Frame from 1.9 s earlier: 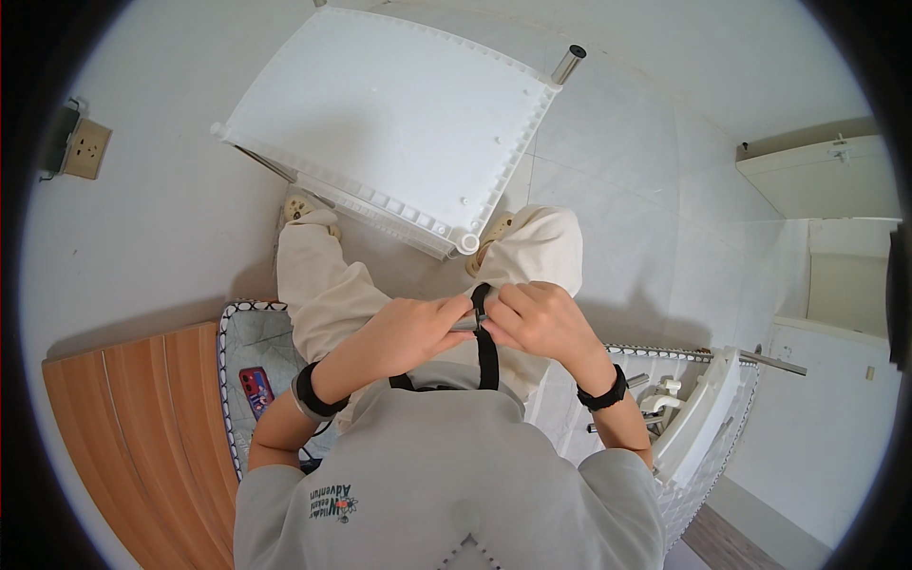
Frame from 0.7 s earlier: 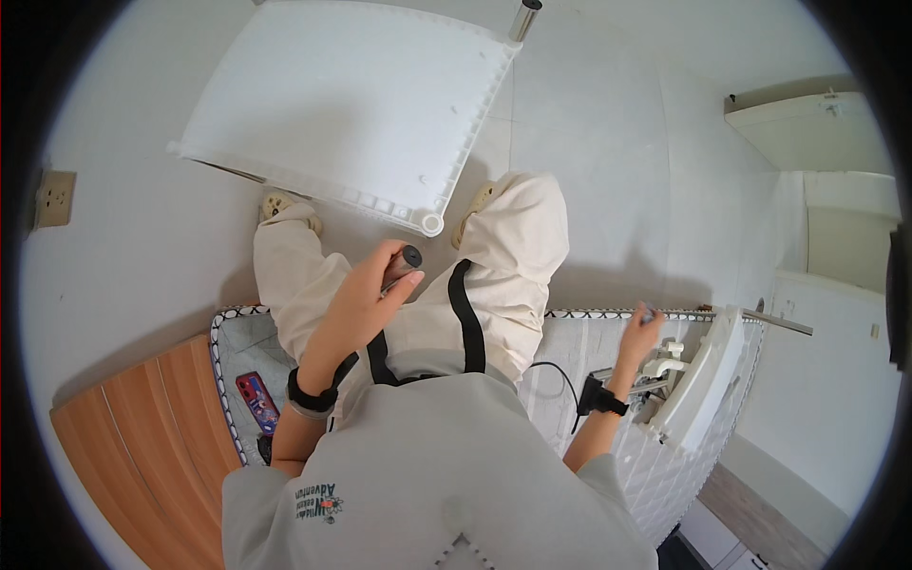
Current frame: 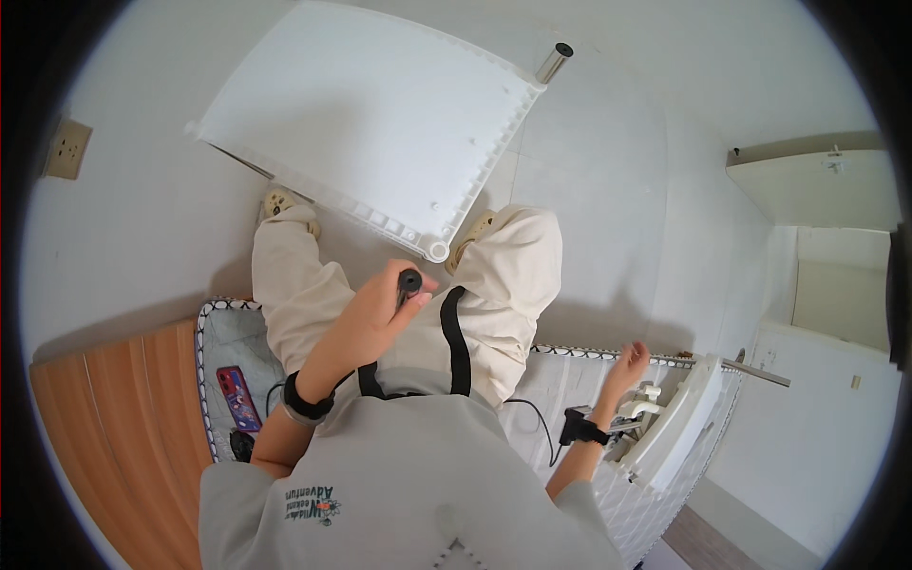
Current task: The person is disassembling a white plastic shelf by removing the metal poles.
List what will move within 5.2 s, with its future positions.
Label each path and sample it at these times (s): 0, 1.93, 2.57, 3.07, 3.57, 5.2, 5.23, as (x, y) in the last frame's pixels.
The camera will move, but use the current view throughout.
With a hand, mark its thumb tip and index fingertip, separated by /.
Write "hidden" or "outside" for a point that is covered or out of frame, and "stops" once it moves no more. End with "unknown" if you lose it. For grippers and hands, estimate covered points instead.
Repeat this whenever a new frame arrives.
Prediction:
white plastic shelf unit: (370, 125) (370, 125) (361, 108) (363, 115) (389, 83) (380, 106) (381, 107)
short metal pole with black cap: (553, 63) (553, 63) (553, 63) (561, 72) (559, 127) (454, 233) (455, 234)
left hand: (424, 299)/(420, 280) (418, 282)/(416, 239) (457, 248)/(450, 205) (457, 264)/(457, 228) (347, 244)/(341, 193) (451, 242)/(455, 192) (451, 241)/(454, 192)
right hand: (626, 353)/(635, 347) (620, 399)/(621, 407) (563, 94)/(580, 77) (554, 80)/(558, 72) (547, 136)/(562, 128) (442, 196)/(446, 230) (440, 197)/(445, 231)

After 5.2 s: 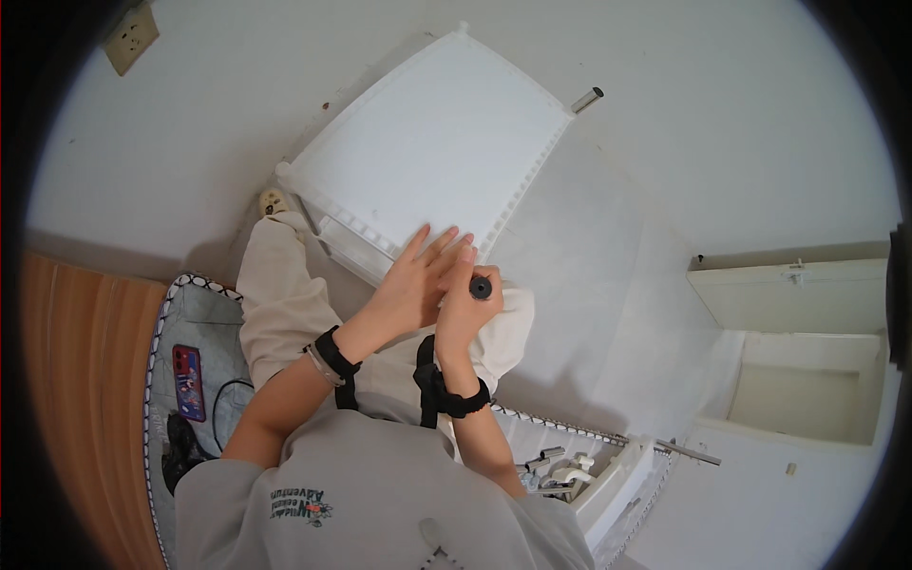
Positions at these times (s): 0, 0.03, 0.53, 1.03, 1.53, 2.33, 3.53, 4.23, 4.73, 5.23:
white plastic shelf unit: (428, 154) (428, 155) (431, 157) (434, 160) (444, 181) (450, 157) (477, 161) (485, 144) (456, 171) (435, 159)
short metal pole with black cap: (479, 288) (479, 289) (538, 302) (571, 362) hidden hidden hidden hidden hidden hidden
short metal pole with black cap: (586, 100) (586, 100) (586, 100) (586, 100) (586, 100) (586, 100) (586, 100) (601, 225) (518, 302) (527, 297)
left hand: (456, 293)/(472, 252) (456, 293)/(471, 252) (463, 298)/(477, 251) (459, 297)/(473, 250) (454, 293)/(474, 251) (455, 297)/(470, 249) (320, 208)/(311, 153) (382, 206)/(400, 162) (321, 194)/(344, 162) (468, 266)/(497, 240)
right hand: (467, 253)/(460, 282) (465, 253)/(459, 283) (514, 274)/(514, 289) (561, 340)/(560, 351) (558, 479)/(564, 486) (566, 288)/(573, 283) (453, 216)/(450, 218) (600, 215)/(600, 216) (506, 283)/(512, 289) (523, 263)/(513, 286)

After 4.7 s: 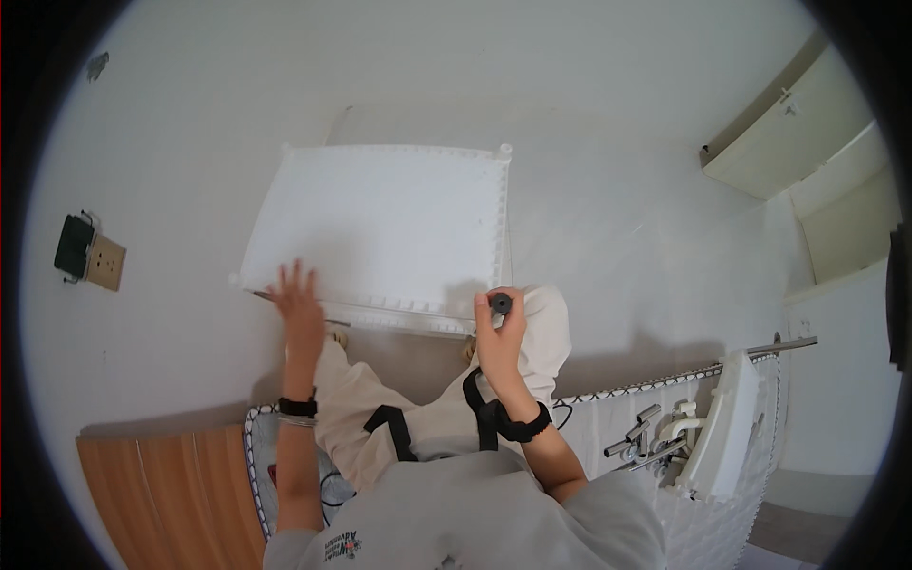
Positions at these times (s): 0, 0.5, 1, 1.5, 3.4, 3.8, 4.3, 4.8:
short metal pole with black cap: (500, 305) (506, 296) (510, 292) (510, 294) (660, 457) (666, 452) hidden hidden
left hand: (312, 302)/(312, 270) (452, 296)/(460, 261) stops
right hand: (479, 295)/(491, 297) (486, 269)/(491, 293) (491, 268)/(499, 294) (481, 274)/(491, 293) (637, 465)/(641, 469) (644, 457)/(642, 462) (660, 417)/(663, 412) (483, 300)/(499, 278)

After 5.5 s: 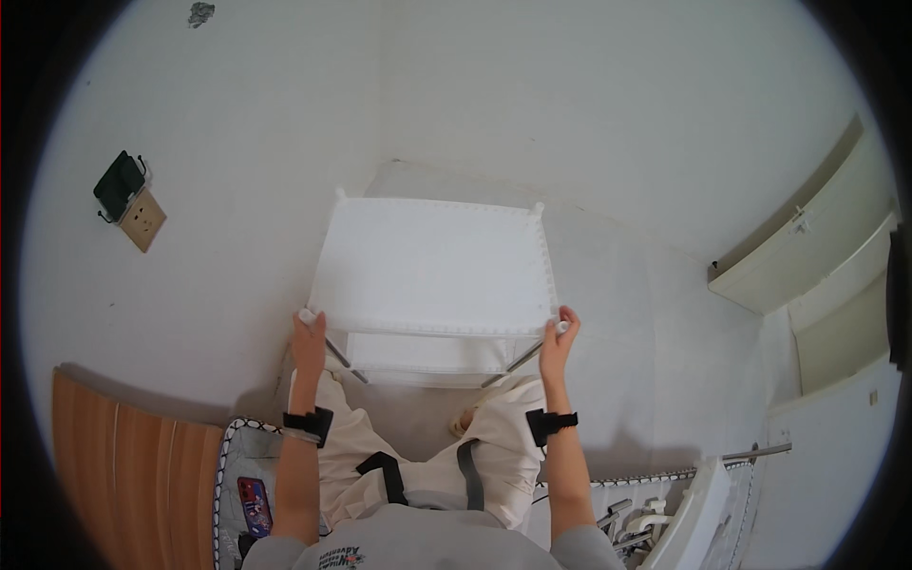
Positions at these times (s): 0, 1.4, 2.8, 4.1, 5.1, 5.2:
white plastic shelf unit: (435, 271) (466, 300) (472, 268) (486, 313) (440, 263) (439, 262)
left hand: (320, 317)/(307, 312) (405, 425)/(412, 411) (427, 377)/(430, 367) (364, 273)/(359, 269) (353, 315)/(335, 313) (362, 329)/(343, 321)
right hand: (552, 323)/(565, 309) (398, 425)/(402, 407) (418, 374)/(421, 362) (450, 435)/(489, 404) (490, 360)/(499, 350) (499, 350)/(507, 338)

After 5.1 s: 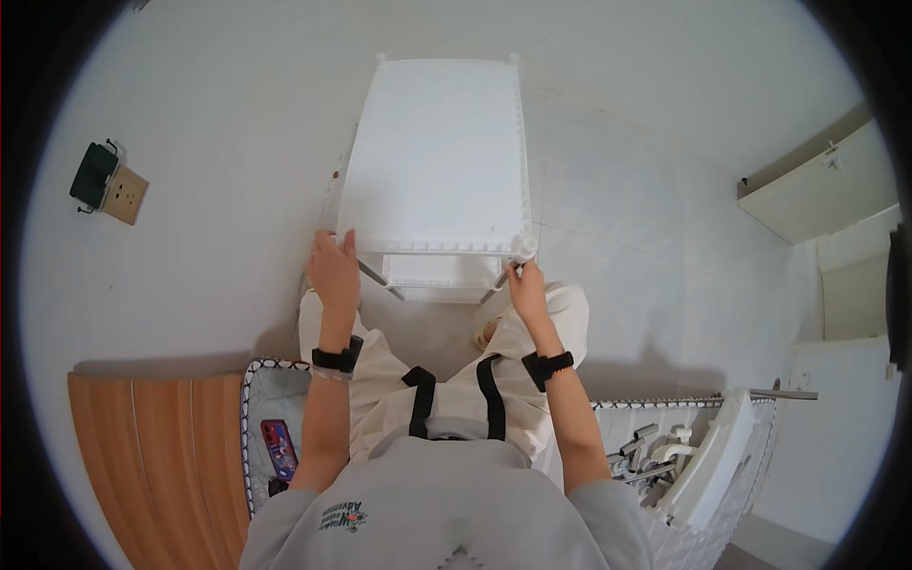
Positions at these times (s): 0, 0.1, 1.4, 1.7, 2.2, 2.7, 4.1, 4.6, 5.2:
white plastic shelf unit: (439, 164) (438, 163) (445, 167) (461, 170) (460, 166) (442, 178) (430, 175) stops
left hand: (349, 233)/(330, 233) (359, 246)/(338, 240) (387, 262)/(377, 250) (416, 270)/(397, 257) (415, 262)/(403, 245) (360, 228)/(372, 237) (311, 196)/(344, 202) (310, 203)/(345, 211) (308, 199)/(338, 225)
right hand: (506, 267)/(515, 256) (514, 256)/(523, 242) (553, 236)/(550, 226) (572, 232)/(565, 223) (586, 213)/(573, 204) (573, 178)/(552, 187) (566, 159)/(537, 176) stops

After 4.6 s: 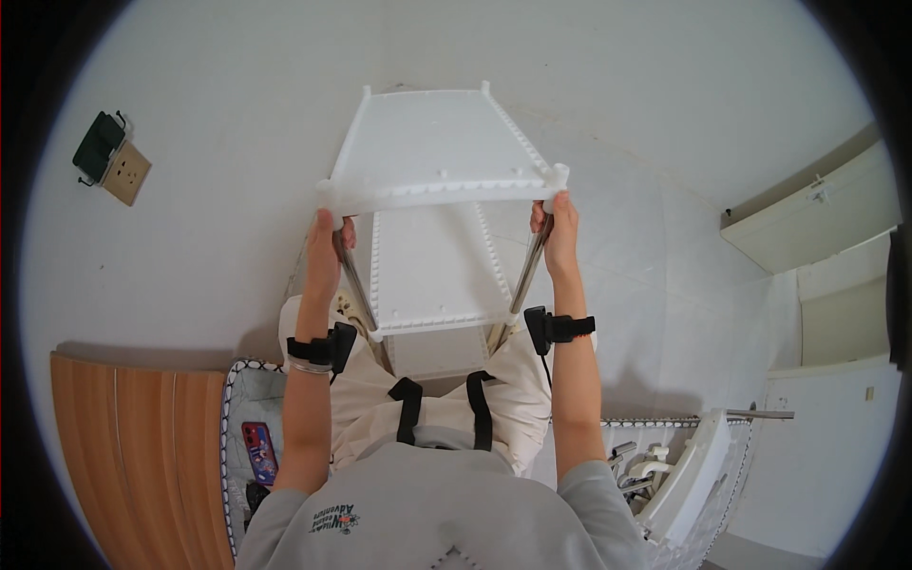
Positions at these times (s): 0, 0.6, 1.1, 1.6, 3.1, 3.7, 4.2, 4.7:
left hand: (319, 207)/(351, 218) (318, 203)/(344, 232) (320, 208)/(345, 228) (324, 208)/(343, 227) (342, 211)/(335, 211) (538, 223)/(551, 231) (534, 219)/(557, 232) (529, 219)/(544, 229)
right hand: (565, 189)/(539, 202) (567, 191)/(543, 204) (566, 200)/(543, 212) (561, 200)/(542, 212) (555, 199)/(526, 215) (552, 230)/(532, 233) (553, 233)/(521, 228) (551, 230)/(521, 226)

